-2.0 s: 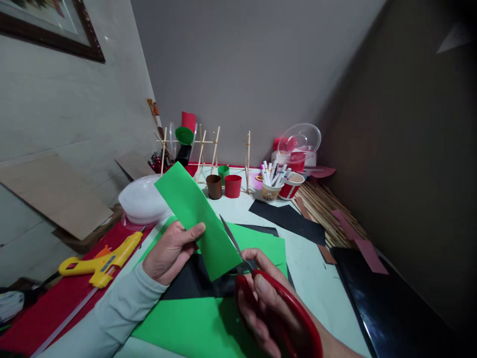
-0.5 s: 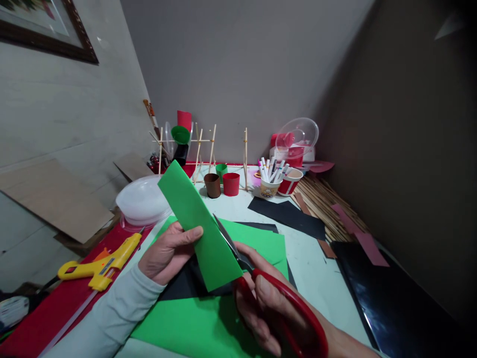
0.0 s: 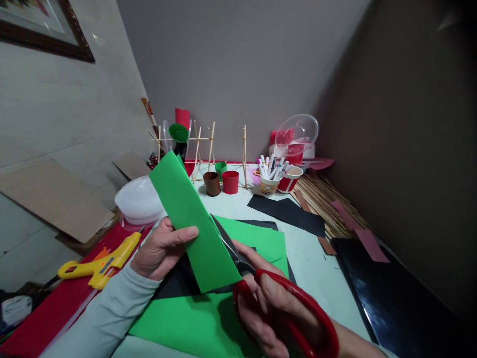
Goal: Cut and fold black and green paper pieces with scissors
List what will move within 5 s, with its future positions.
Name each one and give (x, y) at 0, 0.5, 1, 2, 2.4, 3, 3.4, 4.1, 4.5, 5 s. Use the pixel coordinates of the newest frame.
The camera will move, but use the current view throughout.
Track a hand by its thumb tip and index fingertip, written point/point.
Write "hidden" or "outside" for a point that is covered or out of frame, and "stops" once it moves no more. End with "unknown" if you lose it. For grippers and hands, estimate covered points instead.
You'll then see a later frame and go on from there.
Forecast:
green paper strip: (195, 223) (201, 233) (205, 241) (210, 244) (213, 248) (216, 252) (217, 254) (220, 254) (203, 221) (219, 229)
red-handled scissors: (256, 280) (257, 279) (255, 276) (258, 274) (258, 276) (254, 280) (252, 282) (278, 247) (265, 238) (294, 272)
left hand: (201, 228)/(204, 216) (208, 236)/(210, 221) (211, 240)/(214, 221) (215, 249)/(222, 231) (218, 253)/(225, 237) (225, 259)/(229, 246) (230, 262)/(229, 254) (227, 259)/(232, 246) (207, 235)/(211, 221) (223, 244)/(225, 244)
right hand: (263, 274)/(227, 242) (265, 277)/(229, 240) (258, 274)/(230, 241) (261, 268)/(230, 239) (257, 268)/(231, 237) (247, 278)/(233, 234) (235, 284)/(231, 234) (282, 235)/(257, 212) (273, 245)/(270, 243) (266, 232)/(272, 196)

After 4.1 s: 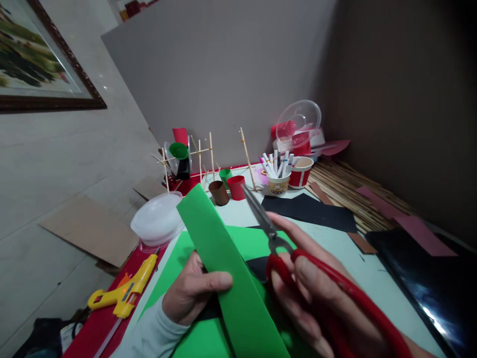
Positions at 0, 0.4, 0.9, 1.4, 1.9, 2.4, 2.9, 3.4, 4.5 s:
green paper strip: (228, 272) (207, 237) (226, 243) (241, 254) (240, 252) (238, 256) (234, 253) (236, 257) (223, 251)
red-handled scissors: (291, 259) (284, 244) (319, 286) stops
left hand: (235, 278)/(241, 261) (214, 252)/(216, 235) (231, 259)/(235, 259) (232, 267)/(240, 266) (214, 238)/(213, 227) (209, 236)/(210, 219) (206, 237)/(204, 209) (205, 234)/(204, 211) (185, 218)/(186, 208)
right hand: (287, 245)/(265, 218) (294, 252)/(291, 250) (278, 240)/(278, 198) (296, 215)/(298, 219) (284, 230)/(289, 218) (278, 236)/(275, 224) (276, 240)/(279, 212) (272, 244)/(273, 227) (261, 266)/(263, 243)

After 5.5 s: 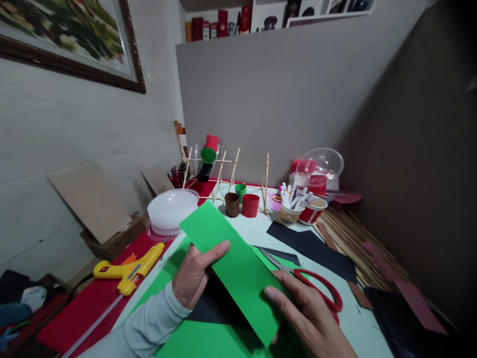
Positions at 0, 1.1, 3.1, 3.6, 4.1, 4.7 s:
green paper strip: (233, 266) (237, 269) (256, 259) (244, 251) (251, 244) (231, 242)
left hand: (232, 239)/(227, 221) (208, 220)/(197, 199) (233, 251)/(220, 249) (260, 272)/(251, 306) (269, 306)/(262, 321) (253, 264)/(242, 278)
right hand: (267, 288)/(260, 299) (270, 285)/(262, 270) (291, 264)/(278, 249) (283, 262)/(274, 251) (288, 259)/(278, 247) (277, 271)/(265, 261)

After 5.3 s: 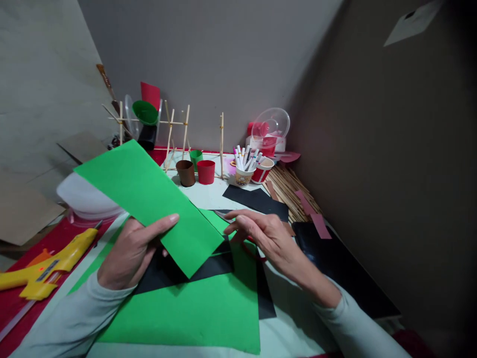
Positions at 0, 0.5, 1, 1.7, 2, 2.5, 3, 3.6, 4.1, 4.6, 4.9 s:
green paper strip: (153, 201) (136, 191) (126, 192) (138, 195) (141, 197) (142, 197) (146, 199) (147, 200) (136, 196) (110, 195) (115, 196)
red-handled scissors: (238, 223) (243, 231) (236, 222) (234, 252) stops
left hand: (184, 214)/(173, 222) (169, 204)/(156, 204) (155, 199)/(143, 190) (163, 204)/(154, 198) (165, 205)/(155, 199) (167, 205)/(158, 198) (169, 207)/(157, 199) (169, 205)/(158, 196) (169, 205)/(161, 207) (164, 204)/(155, 207) (166, 204)/(155, 208)
right hand: (235, 218)/(225, 225) (254, 238)/(251, 235) (230, 252)/(227, 222) (220, 281)/(221, 248) (221, 277)/(221, 248) (222, 270)/(221, 246) (220, 265)/(221, 251) (220, 261)/(221, 251) (220, 258)/(222, 255) (216, 273)/(224, 255) (215, 273)/(221, 247)

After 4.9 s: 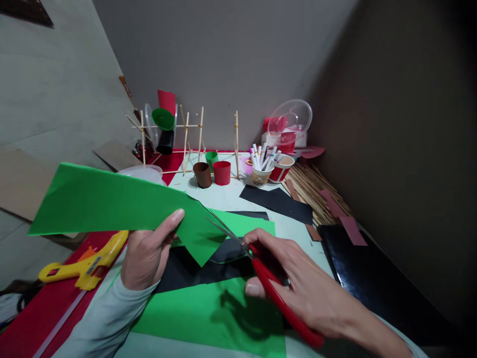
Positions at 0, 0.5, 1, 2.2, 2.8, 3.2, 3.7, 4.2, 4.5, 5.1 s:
green paper strip: (142, 205) (143, 204) (144, 204) (158, 206) (162, 207) (169, 210) (170, 211) (177, 214) stops
left hand: (186, 211)/(177, 215) (188, 211)/(177, 216) (188, 211)/(176, 212) (193, 215)/(181, 211) (195, 217)/(186, 215) (196, 218)/(192, 214) (197, 217)/(195, 214) (202, 220)/(196, 218) (203, 222)/(198, 219) (203, 223)/(199, 223)
right hand: (237, 282)/(242, 254) (241, 274)/(244, 256) (239, 272)/(247, 264) (235, 268)/(247, 264) (234, 271)/(246, 264) (233, 264)/(245, 264) (232, 267)/(245, 262) (234, 262)/(246, 266) (231, 270)/(245, 260) (230, 276)/(246, 263)

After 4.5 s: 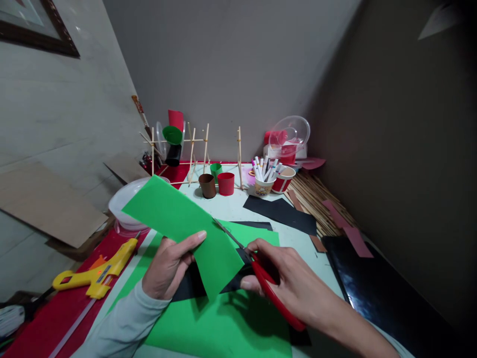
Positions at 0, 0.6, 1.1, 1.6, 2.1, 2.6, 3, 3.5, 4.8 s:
green paper strip: (187, 225) (187, 225) (192, 228) (194, 231) (198, 234) (198, 235) (196, 233) stops
left hand: (210, 231)/(204, 228) (210, 232)/(205, 232) (215, 237)/(214, 235) (217, 242)/(211, 253) (220, 244)/(212, 257) (220, 245)/(213, 257) (219, 245)/(214, 252) (214, 243)/(211, 250) (215, 240)/(211, 238)
right hand: (237, 278)/(249, 270) (235, 285)/(251, 272) (238, 280)/(248, 270) (249, 271)/(245, 266) (248, 268)/(249, 269) (247, 269)/(246, 271) (241, 281)/(246, 266) (241, 282)/(247, 264) (241, 271)/(244, 274)

